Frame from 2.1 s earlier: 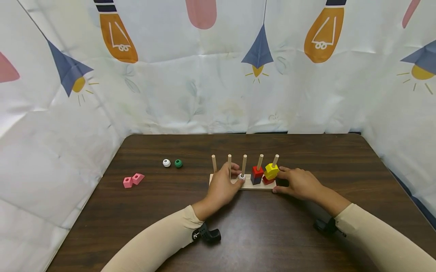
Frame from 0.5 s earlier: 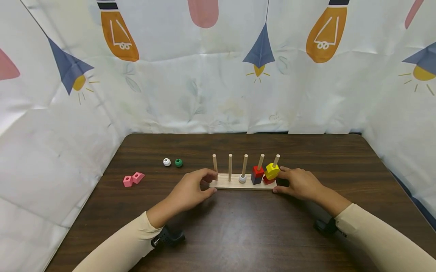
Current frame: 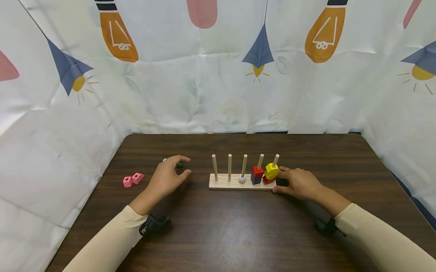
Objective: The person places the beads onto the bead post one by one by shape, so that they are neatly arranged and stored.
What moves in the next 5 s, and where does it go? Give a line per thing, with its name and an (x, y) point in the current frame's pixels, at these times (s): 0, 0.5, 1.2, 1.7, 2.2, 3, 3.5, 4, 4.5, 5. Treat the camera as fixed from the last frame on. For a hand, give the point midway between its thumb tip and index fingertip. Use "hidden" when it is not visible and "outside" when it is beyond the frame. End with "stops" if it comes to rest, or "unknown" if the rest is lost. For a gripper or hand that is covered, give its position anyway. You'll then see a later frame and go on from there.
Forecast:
white round bead: (165, 160) (165, 160) (166, 162) (169, 155) (180, 153) (202, 150) (218, 149) (232, 150) (242, 151) (246, 155)
left hand: (182, 167) (163, 160) (160, 159) (162, 155) (174, 152) (198, 151) (214, 150) (229, 151) (239, 153) (243, 156)

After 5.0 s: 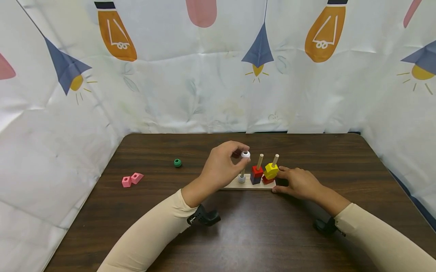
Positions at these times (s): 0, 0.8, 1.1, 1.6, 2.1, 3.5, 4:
white round bead: (245, 155) (244, 165) (243, 170) (242, 174) stops
left hand: (243, 156) (237, 157) (234, 160) (235, 166) (227, 177) (170, 162) (172, 165)

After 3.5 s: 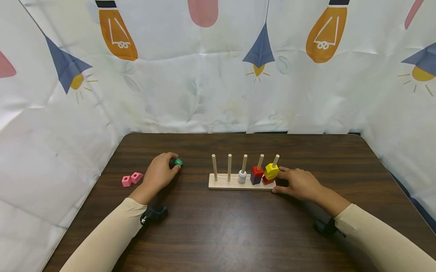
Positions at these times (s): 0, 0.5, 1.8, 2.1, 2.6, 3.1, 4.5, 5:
green round bead: (178, 162) (179, 164) (199, 148) (205, 144) (223, 146) (238, 149) (245, 164) (244, 169)
left hand: (170, 162) (172, 165) (191, 148) (199, 146) (217, 148) (232, 151) (236, 159) (235, 168)

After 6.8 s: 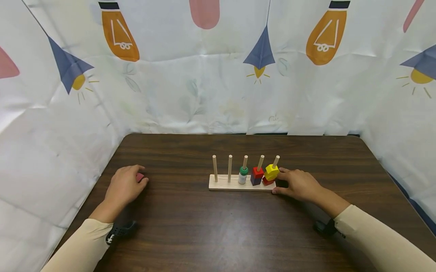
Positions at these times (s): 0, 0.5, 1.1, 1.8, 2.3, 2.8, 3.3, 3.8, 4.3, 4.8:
pink angular bead: (140, 178) (138, 179) (151, 172) (186, 164) (200, 156) (215, 153) (227, 153) (232, 156) (230, 162) (230, 169)
left hand: (136, 175) (134, 176) (145, 173) (181, 166) (197, 159) (211, 156) (225, 155) (230, 158) (227, 161) (224, 171)

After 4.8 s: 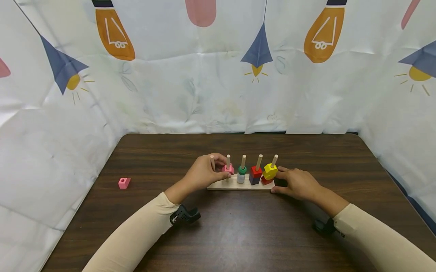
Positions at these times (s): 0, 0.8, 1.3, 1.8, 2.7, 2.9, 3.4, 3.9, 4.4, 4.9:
pink angular bead: (228, 169) (228, 179) stops
pink angular bead: (124, 183) (124, 183) (124, 183) (124, 183) (125, 182) (125, 183) (129, 182) (164, 174) (188, 161) (205, 153)
left hand: (223, 171) (220, 181) (205, 179) (169, 173) (123, 182) (120, 182) (119, 183) (156, 175) (181, 162) (198, 153)

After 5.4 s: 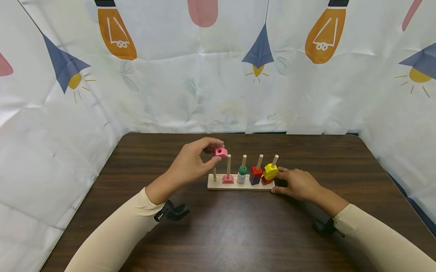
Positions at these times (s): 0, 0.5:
pink angular bead: (221, 152) (231, 155)
left hand: (215, 153) (224, 155)

